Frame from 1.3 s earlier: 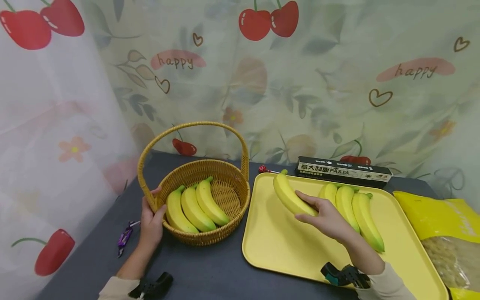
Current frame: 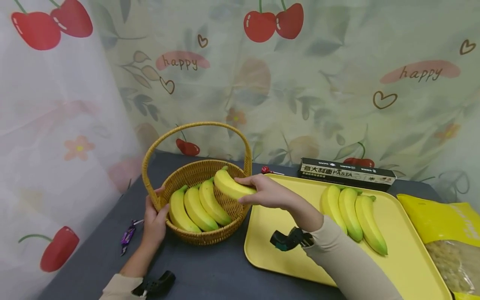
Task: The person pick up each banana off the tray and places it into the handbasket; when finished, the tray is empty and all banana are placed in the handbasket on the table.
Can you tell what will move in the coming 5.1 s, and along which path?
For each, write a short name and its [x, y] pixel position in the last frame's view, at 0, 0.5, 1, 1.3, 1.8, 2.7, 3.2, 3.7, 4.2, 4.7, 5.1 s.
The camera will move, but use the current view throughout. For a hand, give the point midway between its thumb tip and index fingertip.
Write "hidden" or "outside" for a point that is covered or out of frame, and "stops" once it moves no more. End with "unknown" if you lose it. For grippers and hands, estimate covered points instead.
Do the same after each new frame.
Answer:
yellow banana: [232, 187] [220, 185] [219, 189] [220, 191] [221, 193] stops
right hand: [236, 188] [222, 191] [228, 191] [226, 190] [225, 191] [225, 190] [237, 190] [265, 203] [308, 200] [319, 201] [321, 207]

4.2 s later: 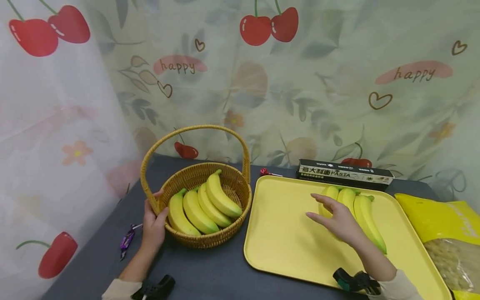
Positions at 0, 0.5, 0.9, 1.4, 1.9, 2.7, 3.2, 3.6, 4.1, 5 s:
yellow banana: [326, 205] [326, 206] [321, 209] [312, 206] [312, 206] [310, 206] [308, 207] [306, 205] [299, 206] [255, 207]
right hand: [306, 200] [318, 202] [319, 208] [314, 210] [314, 211] [314, 210] [312, 209] [310, 207] [304, 209] [263, 211]

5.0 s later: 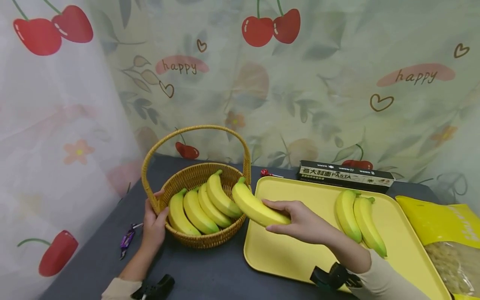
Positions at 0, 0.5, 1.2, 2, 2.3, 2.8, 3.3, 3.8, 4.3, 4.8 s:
yellow banana: [255, 208] [228, 195] [212, 185] [203, 189] [202, 189] [199, 194] [197, 197] [197, 196] [201, 194] [201, 200]
right hand: [263, 211] [236, 197] [215, 186] [204, 189] [203, 190] [203, 193] [199, 195] [195, 198] [197, 206] [201, 203]

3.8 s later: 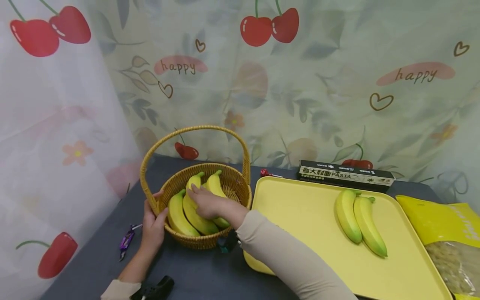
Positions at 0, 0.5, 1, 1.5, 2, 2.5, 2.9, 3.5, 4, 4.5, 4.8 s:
yellow banana: [197, 197] [201, 195] [200, 200] [204, 204] stops
yellow banana: [346, 217] [346, 217] [346, 217] [346, 217] [346, 217] [346, 217] [346, 217] [340, 214] [335, 208] [333, 202] [322, 197]
right hand: [194, 198] [197, 207] [200, 204] [236, 196] [278, 198] [324, 195] [333, 198] [333, 207] [329, 209] [327, 203] [319, 198]

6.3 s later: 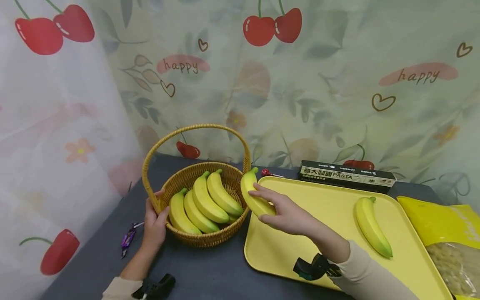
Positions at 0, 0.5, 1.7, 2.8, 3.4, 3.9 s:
yellow banana: [254, 197] [239, 201] [185, 191] [186, 200] [188, 205] [190, 205]
right hand: [253, 202] [243, 207] [187, 191] [188, 200] [191, 198] [216, 194]

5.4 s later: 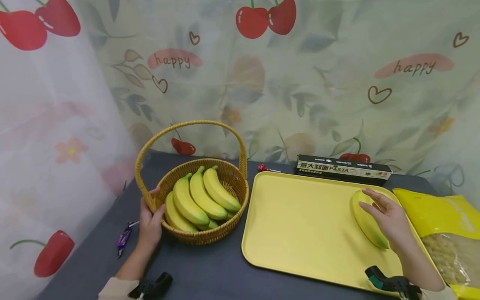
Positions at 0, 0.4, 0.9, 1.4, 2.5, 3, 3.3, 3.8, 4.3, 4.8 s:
yellow banana: [365, 220] [365, 220] [362, 219] [359, 216] [333, 205] [302, 205] [280, 202] [229, 193] [184, 191] [169, 201]
right hand: [357, 193] [359, 202] [356, 207] [352, 209] [328, 202] [302, 206] [281, 203] [231, 195] [187, 190] [167, 191]

